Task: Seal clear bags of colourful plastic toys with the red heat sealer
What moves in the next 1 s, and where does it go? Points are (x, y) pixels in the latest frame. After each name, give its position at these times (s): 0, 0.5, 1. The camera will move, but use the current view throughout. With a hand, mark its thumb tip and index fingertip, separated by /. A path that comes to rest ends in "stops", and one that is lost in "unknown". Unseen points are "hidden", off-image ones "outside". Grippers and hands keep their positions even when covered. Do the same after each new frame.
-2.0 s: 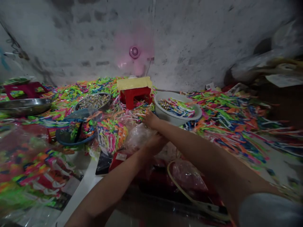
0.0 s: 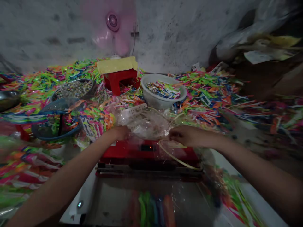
left hand: (129, 139)/(131, 136) (132, 137)/(135, 128) (134, 133)/(138, 131)

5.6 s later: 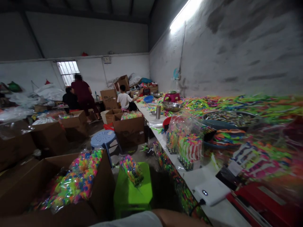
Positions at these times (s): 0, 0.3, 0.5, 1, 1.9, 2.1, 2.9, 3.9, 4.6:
bag of rainbow-coloured toys: hidden outside outside outside outside outside outside outside (186, 174)

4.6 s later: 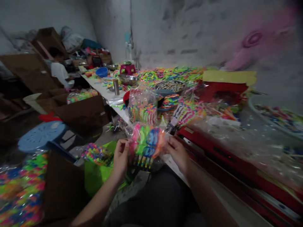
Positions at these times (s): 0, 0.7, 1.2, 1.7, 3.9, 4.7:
bag of rainbow-coloured toys: (148, 145) (113, 140) (102, 150) (97, 153) (115, 148) (115, 148)
bag of pink, white and green toys: (148, 111) (148, 111) (148, 111) (148, 111) outside (194, 206)
left hand: (128, 141)/(127, 145) (105, 138)/(106, 136) (95, 144)/(98, 142) (107, 124)/(106, 123) (180, 189)/(182, 193) (197, 155)/(196, 159)
right hand: (161, 142)/(163, 145) (117, 152)/(116, 153) (113, 154)/(111, 155) (119, 156)/(116, 153) unknown

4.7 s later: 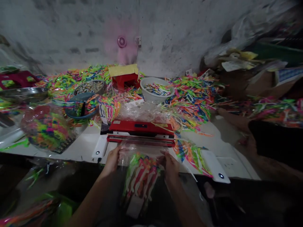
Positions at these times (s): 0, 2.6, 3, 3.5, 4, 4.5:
bag of pink, white and green toys: (141, 182) (140, 171) (139, 170) (139, 168) (140, 167) (140, 163)
left hand: (123, 145)/(125, 147) (125, 131)/(122, 129) (123, 123)/(123, 125) (120, 122)/(121, 124) (120, 123)/(121, 124) (123, 128)/(122, 132)
right hand: (165, 150)/(161, 152) (157, 141)/(156, 146) (161, 139)/(162, 144) (139, 130)/(138, 131) (154, 130)/(152, 129) (159, 136)/(150, 132)

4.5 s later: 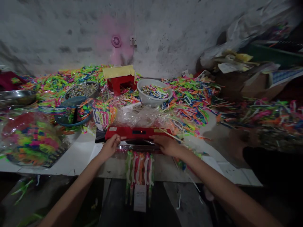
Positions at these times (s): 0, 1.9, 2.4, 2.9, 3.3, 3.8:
left hand: (120, 139)/(120, 143) (119, 146)/(120, 148) (116, 137)/(116, 140) (117, 144)/(119, 146) (117, 142)/(118, 145) (118, 145)/(119, 147)
right hand: (159, 145)/(149, 141) (154, 155)/(146, 147) (152, 152)/(146, 145) stops

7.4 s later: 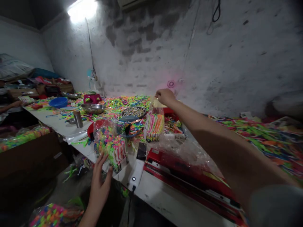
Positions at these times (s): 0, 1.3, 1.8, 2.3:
bag of mixed neon toys: (154, 125) outside outside outside
left hand: (112, 166)/(108, 156) outside unknown
right hand: (157, 96)/(156, 96) outside outside outside/(229, 220)

